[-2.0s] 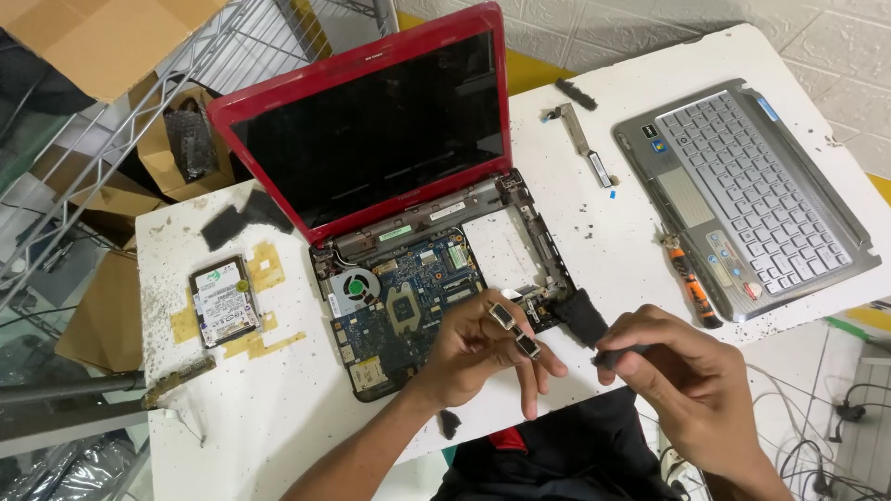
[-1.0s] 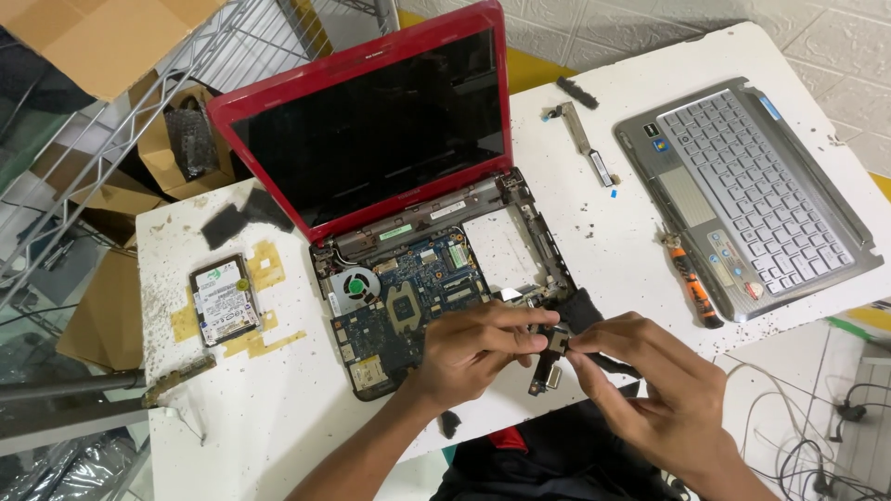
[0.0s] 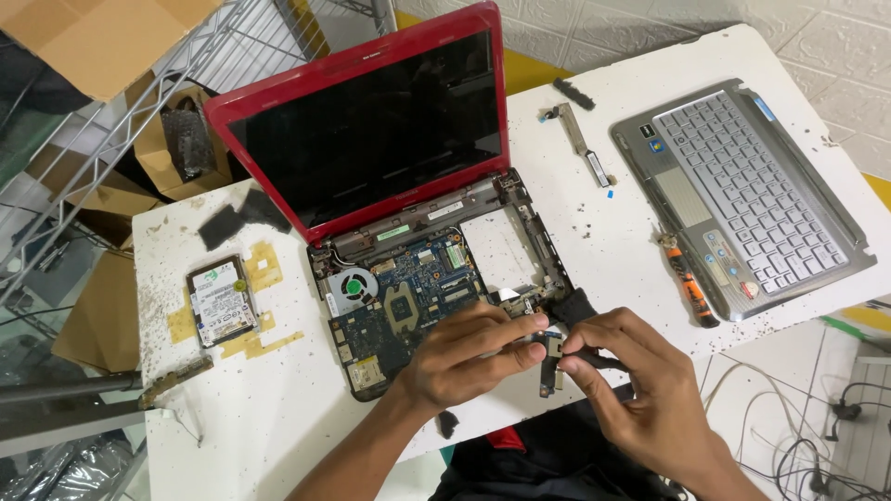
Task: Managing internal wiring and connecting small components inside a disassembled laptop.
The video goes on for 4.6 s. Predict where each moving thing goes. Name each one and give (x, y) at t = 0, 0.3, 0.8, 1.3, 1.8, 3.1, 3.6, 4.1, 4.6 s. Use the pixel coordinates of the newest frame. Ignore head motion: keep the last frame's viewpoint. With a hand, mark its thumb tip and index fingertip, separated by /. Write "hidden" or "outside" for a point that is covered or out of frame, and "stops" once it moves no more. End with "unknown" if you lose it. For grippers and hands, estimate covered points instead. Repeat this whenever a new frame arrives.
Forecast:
small USB port circuit board: (551, 362) (549, 353) (552, 351) (541, 318) (549, 309) (545, 302) (549, 304) (536, 297) (535, 293)
black foam piece: (601, 360) (615, 358) (634, 353) (637, 297) hidden (586, 317) (614, 289) (565, 296) (573, 287)
black foam piece: (574, 308) (574, 308) (574, 308) (574, 308) (593, 316) (599, 331) (600, 322) stops
left hand: (534, 350)/(537, 344) (533, 339)/(534, 339) (527, 334)/(529, 340) (515, 310)/(517, 316) (531, 314)/(518, 319) (534, 317)/(529, 322) (531, 310)/(524, 313) (532, 299)/(531, 266) (536, 311)/(522, 310)
right hand: (565, 361)/(565, 347) (584, 351)/(584, 358) (598, 352)/(591, 351) (635, 308)/(638, 286) (580, 334)/(591, 293) (596, 313)/(556, 318) (619, 294)/(604, 279) (568, 293)/(548, 284) (585, 287)/(566, 286)

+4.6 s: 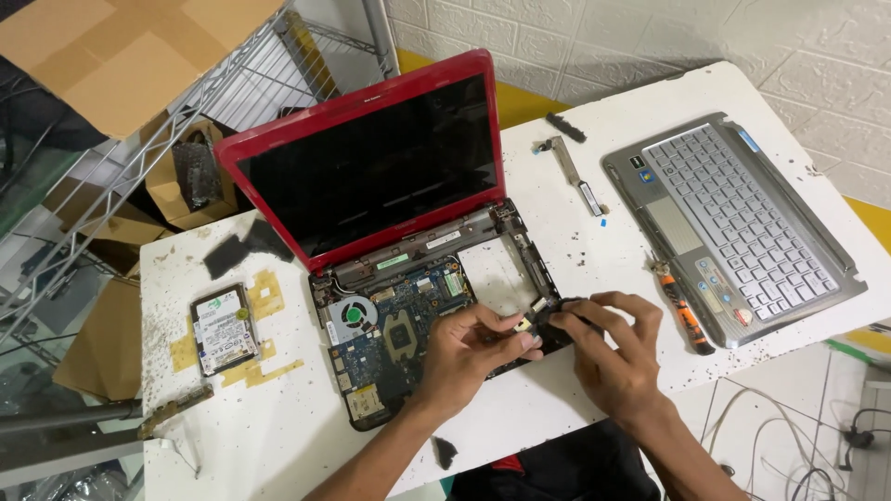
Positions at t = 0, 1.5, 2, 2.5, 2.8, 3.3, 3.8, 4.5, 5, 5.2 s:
black foam piece: (564, 319) (564, 331) (578, 311) (581, 332) (580, 336) (577, 335) (581, 325) (583, 322) (587, 322) (587, 331)
left hand: (529, 342)/(515, 341) (524, 358)/(512, 365) (523, 357)/(513, 368) (520, 349)/(503, 357) (520, 345)/(509, 349) (521, 352)/(505, 358) (522, 348)/(509, 349) (521, 350)/(503, 354) (521, 350)/(509, 348) (521, 352)/(504, 356)
right hand: (575, 319)/(557, 318) (549, 339)/(538, 329) (596, 302)/(589, 291) (572, 331)/(571, 333) (573, 327)/(555, 324) (572, 318)/(542, 327) (583, 310)/(543, 318) (584, 309)/(544, 314) (595, 319)/(544, 315) (570, 315)/(539, 318)

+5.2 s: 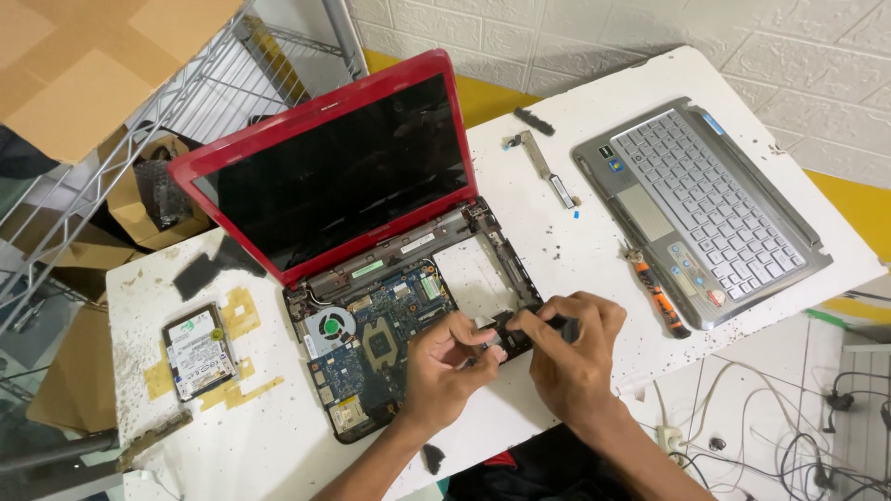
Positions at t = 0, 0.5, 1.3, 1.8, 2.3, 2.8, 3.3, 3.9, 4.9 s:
small USB port circuit board: (500, 335) (505, 332) (495, 344) (495, 350) (495, 347) (496, 343) (501, 345) (508, 349) (509, 359)
black foam piece: (561, 327) (565, 303) (526, 354) (540, 353) (538, 354) (552, 350) (547, 332) (551, 350) (540, 363)
left hand: (498, 353)/(480, 359) (494, 353)/(479, 352) (503, 354)/(508, 348) (500, 360)/(504, 356) (501, 355)/(502, 350) (499, 351)/(505, 349) (509, 360)/(506, 338) (508, 359)/(504, 333) (502, 357)/(503, 344)
right hand: (544, 312)/(513, 319) (570, 303)/(555, 291) (537, 348)/(513, 353) (535, 340)/(514, 354) (534, 339)/(511, 352) (533, 339)/(518, 343) (573, 334)/(537, 329) (555, 338)/(554, 357) (544, 350)/(523, 368)

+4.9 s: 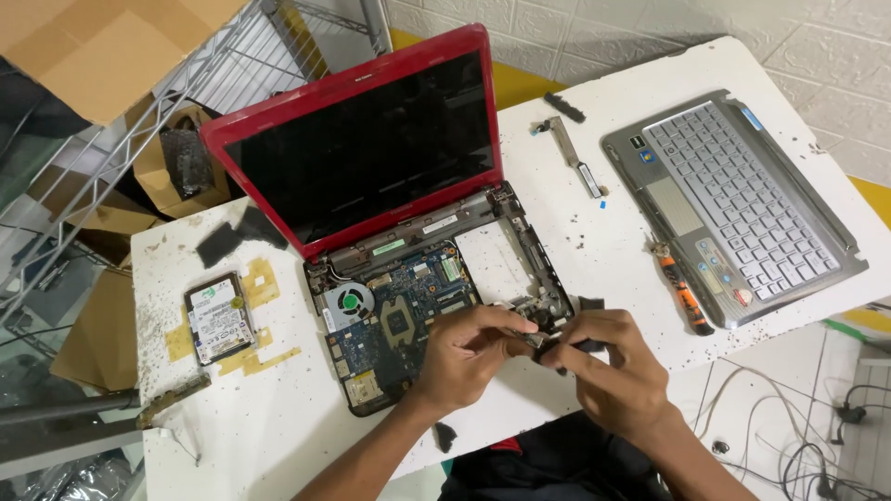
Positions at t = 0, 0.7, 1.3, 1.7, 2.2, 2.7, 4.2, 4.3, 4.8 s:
small USB port circuit board: (533, 341) (536, 348) (533, 347) (539, 361) (549, 356) (550, 331) (540, 325) stops
black foam piece: (565, 347) (570, 353) (579, 349) (615, 314) (574, 346) (583, 330) (570, 329) (569, 327) (571, 336)
left hand: (525, 339)/(528, 326) (528, 344)/(529, 334) (521, 341)/(527, 333) (533, 355)/(537, 362) (547, 367)/(550, 375) (543, 348)/(551, 312) (539, 340)/(545, 304) (537, 341)/(545, 306) (542, 346)/(548, 313)
right hand: (569, 334)/(548, 350) (570, 343)/(549, 360) (591, 337)/(572, 346) (614, 317)/(602, 309) (565, 341)/(563, 340) (565, 326)/(575, 325) (552, 325)/(543, 328) (556, 322)/(544, 335) (550, 327)/(543, 330)

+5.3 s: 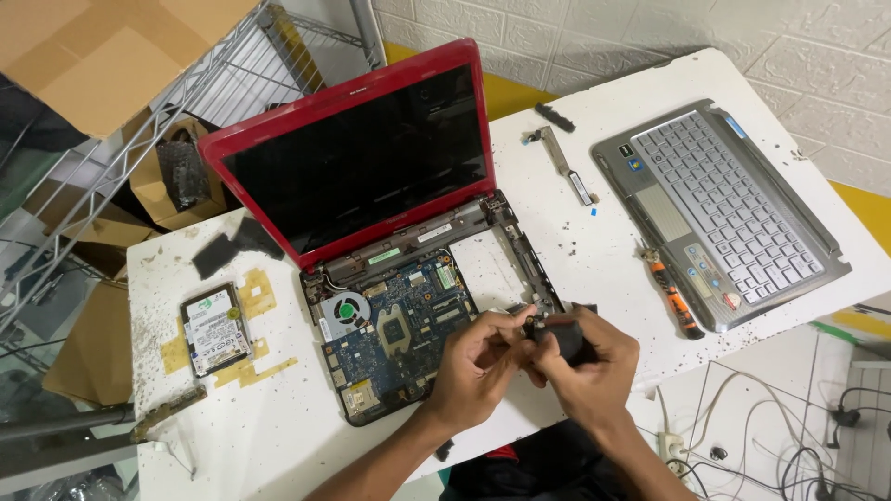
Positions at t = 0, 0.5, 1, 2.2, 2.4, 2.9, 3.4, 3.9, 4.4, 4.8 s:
small USB port circuit board: (533, 330) (536, 331) (538, 336) (540, 337) (542, 340) (537, 335) (538, 338) stops
black foam piece: (562, 338) (566, 331) (574, 336) (573, 345) (577, 342) (568, 339) (585, 318) (581, 329) (587, 325) (575, 343)
left hand: (531, 351)/(535, 327) (533, 354)/(534, 342) (539, 356)/(550, 317) (538, 355)/(550, 322) (540, 359)/(553, 327) (535, 353)/(549, 318) (545, 359)/(546, 309) (545, 366)/(551, 317) (547, 369)/(555, 326) (548, 374)/(556, 325)
right hand: (536, 332)/(535, 341) (547, 324)/(543, 344) (558, 324)/(556, 354) (565, 352)/(558, 347) (579, 340)/(555, 347) (569, 329)/(547, 338) (595, 316)/(560, 319) (561, 337)/(561, 325) (568, 320)/(568, 321) (563, 353)/(558, 343)

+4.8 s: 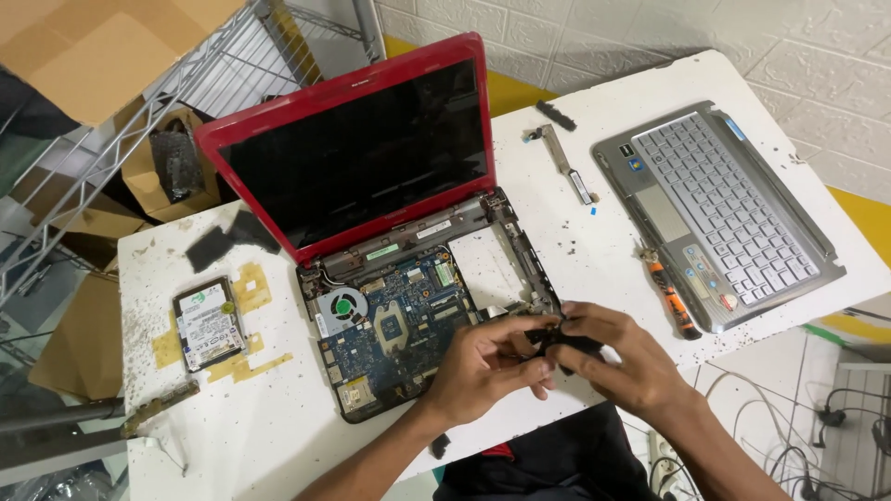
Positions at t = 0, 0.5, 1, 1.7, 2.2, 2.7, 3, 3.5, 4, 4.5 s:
small USB port circuit board: (540, 344) (533, 345) (521, 348) (522, 360) (523, 346) (530, 345) (532, 341) (525, 345) (517, 351) (530, 344)
black foam piece: (576, 342) (587, 335) (576, 329) (573, 339) (586, 313) (596, 300) (596, 299) (576, 307) (573, 323) (594, 313)
left hand: (549, 373)/(557, 324) (540, 359)/(543, 313) (532, 349)/(533, 327) (536, 357)/(531, 349) (537, 349)/(523, 335) (544, 352)/(530, 339) stops
right hand: (563, 352)/(559, 342) (566, 337)/(563, 333) (584, 326)/(554, 325) (573, 331)/(546, 341) (567, 323)/(565, 330) (602, 304)/(575, 313) (614, 311)/(576, 310) (595, 308)/(555, 318) (574, 323)/(544, 336) (584, 317)/(575, 330)

